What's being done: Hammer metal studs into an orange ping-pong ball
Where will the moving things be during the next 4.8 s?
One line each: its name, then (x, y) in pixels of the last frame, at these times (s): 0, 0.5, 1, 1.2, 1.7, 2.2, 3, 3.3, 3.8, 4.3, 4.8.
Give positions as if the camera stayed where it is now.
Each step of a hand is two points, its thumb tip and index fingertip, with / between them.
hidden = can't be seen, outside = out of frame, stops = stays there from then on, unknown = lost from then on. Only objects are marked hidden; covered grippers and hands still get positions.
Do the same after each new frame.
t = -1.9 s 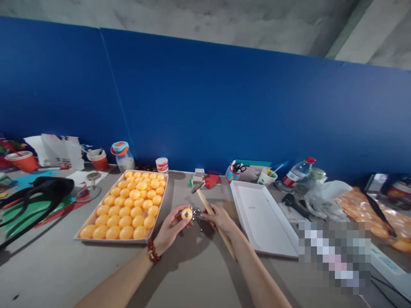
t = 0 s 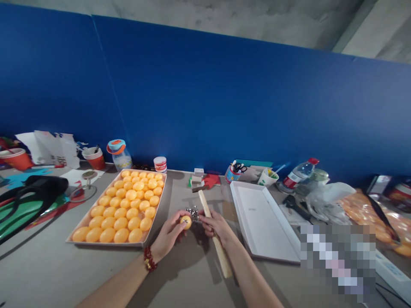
wooden-handled hammer: (212, 229) (210, 228) (207, 225) (206, 226) (205, 227) (205, 227) (204, 227) (204, 228) stops
right hand: (199, 216)/(200, 213) (198, 219)/(198, 215) (195, 221)/(195, 216) (193, 222)/(194, 218) (192, 225)/(194, 224) (191, 227)/(194, 226) (192, 226)/(194, 226) (192, 225)/(193, 226) stops

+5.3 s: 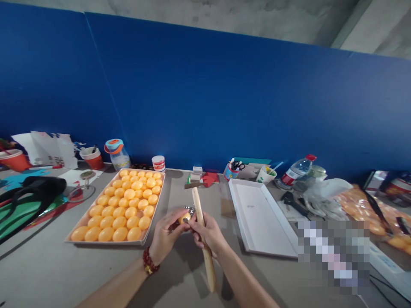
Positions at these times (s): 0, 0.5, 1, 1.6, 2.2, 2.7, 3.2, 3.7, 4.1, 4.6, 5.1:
wooden-handled hammer: (202, 228) (205, 209) (206, 217) (202, 220) (202, 221) (210, 216) (202, 220) (200, 225) (216, 225) (215, 232) (214, 234)
orange ping-pong ball with studs: (185, 218) (175, 206) (179, 207) (178, 208) (177, 208) (181, 208) (180, 212) (182, 216) (187, 218) (192, 222) (193, 224)
left hand: (186, 223)/(187, 212) (178, 209)/(176, 196) (181, 210)/(178, 202) (180, 209)/(178, 202) (180, 209)/(178, 203) (182, 213)/(180, 202) (181, 214)/(181, 206) (184, 220)/(184, 208) (188, 222)/(188, 211) (192, 227)/(194, 214) (194, 229)/(196, 216)
right hand: (190, 220)/(193, 221) (204, 216)/(211, 226) (205, 224)/(213, 233) (203, 227)/(210, 235) (203, 228)/(210, 236) (207, 222)/(212, 230) (208, 231)/(205, 230) (203, 230)/(203, 232) (203, 221)/(206, 222) (202, 224)/(206, 225) (201, 225)/(203, 226)

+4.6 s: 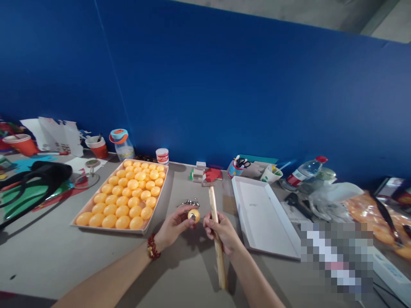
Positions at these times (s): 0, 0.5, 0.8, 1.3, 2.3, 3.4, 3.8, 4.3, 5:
wooden-handled hammer: (216, 228) (215, 229) (215, 229) (214, 231) (213, 231) (213, 231) (214, 213) (210, 214) (209, 215)
orange ping-pong ball with studs: (193, 216) (195, 218) (195, 217) (194, 217) (195, 216) (195, 215) (186, 206) (184, 203) (183, 203)
left hand: (194, 220)/(196, 208) (195, 223)/(197, 210) (195, 223)/(197, 210) (195, 221)/(198, 209) (196, 221)/(198, 209) (197, 221)/(198, 209) (185, 207)/(188, 199) (182, 204)/(186, 196) (184, 204)/(186, 195)
right hand: (204, 218)/(207, 220) (203, 220)/(205, 221) (201, 219)/(203, 221) (202, 219)/(203, 221) (201, 218)/(202, 220) (201, 216)/(203, 219) (210, 216)/(209, 225) (210, 221)/(215, 230) (209, 222)/(213, 230)

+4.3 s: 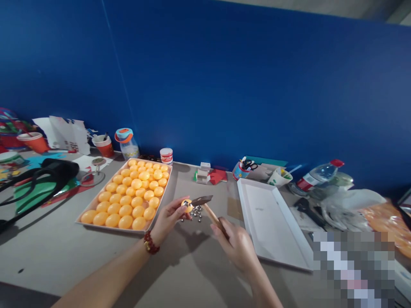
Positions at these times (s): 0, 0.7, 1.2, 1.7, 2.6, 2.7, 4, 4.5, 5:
wooden-handled hammer: (214, 218) (213, 219) (213, 218) (217, 217) (205, 214) (204, 212) (221, 229) stops
orange ping-pong ball with studs: (187, 205) (187, 205) (186, 204) (185, 205) (184, 212) (184, 213) (194, 219) stops
left hand: (185, 206)/(189, 197) (187, 207)/(189, 197) (186, 207)/(188, 196) (185, 206)/(184, 200) (183, 210)/(184, 208) (183, 211)/(184, 209) (195, 223)/(197, 211) stops
right hand: (214, 226)/(218, 235) (213, 226)/(216, 234) (213, 225)/(217, 233) (215, 221)/(218, 229) (206, 223)/(205, 221) stops

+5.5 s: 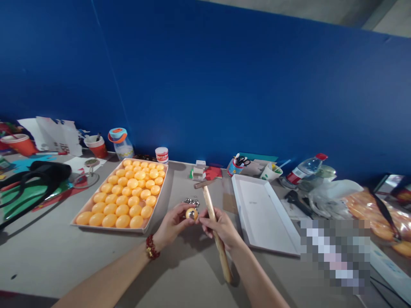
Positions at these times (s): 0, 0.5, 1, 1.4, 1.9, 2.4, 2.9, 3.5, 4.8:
wooden-handled hammer: (215, 226) (212, 226) (212, 228) (212, 228) (212, 228) (212, 228) (211, 228) (210, 227) (205, 212)
orange ping-pong ball with studs: (192, 215) (193, 215) (192, 215) (192, 215) (192, 214) (193, 215) (192, 214) (192, 215) (181, 203)
left hand: (194, 221)/(195, 207) (194, 222)/(195, 208) (194, 220)/(196, 207) (194, 220)/(196, 207) (194, 220)/(196, 208) (195, 220)/(197, 209) (194, 220)/(197, 209) (195, 220)/(197, 209) (183, 204)/(185, 196)
right hand: (200, 218)/(202, 218) (199, 218)/(200, 219) (199, 216)/(200, 217) (199, 216)/(201, 217) (198, 215)/(200, 215) (198, 215)/(200, 216) (198, 215)/(200, 216) (197, 215)/(200, 216) (208, 218)/(210, 224)

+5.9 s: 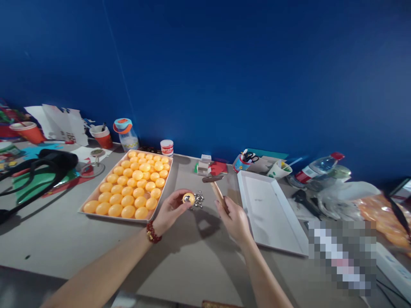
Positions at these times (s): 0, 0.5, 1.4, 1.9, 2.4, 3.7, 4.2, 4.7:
wooden-handled hammer: (221, 198) (205, 202) (224, 214) (223, 220) (221, 224) (218, 224) (217, 213) (212, 206)
orange ping-pong ball with studs: (189, 199) (194, 209) (197, 213) (197, 210) (198, 210) (198, 208) (191, 202) (189, 200)
left hand: (190, 202)/(191, 193) (196, 214)/(198, 203) (199, 220)/(200, 206) (198, 217)/(200, 203) (199, 216)/(200, 201) (197, 211)/(201, 200) (193, 206)/(194, 198) (190, 204)/(192, 193)
right hand: (218, 203)/(221, 211) (208, 210)/(208, 207) (212, 206)/(213, 208) (210, 209)/(215, 211) (209, 211)/(209, 211) (205, 210)/(206, 210) (208, 210)/(207, 206) (211, 212)/(210, 210)

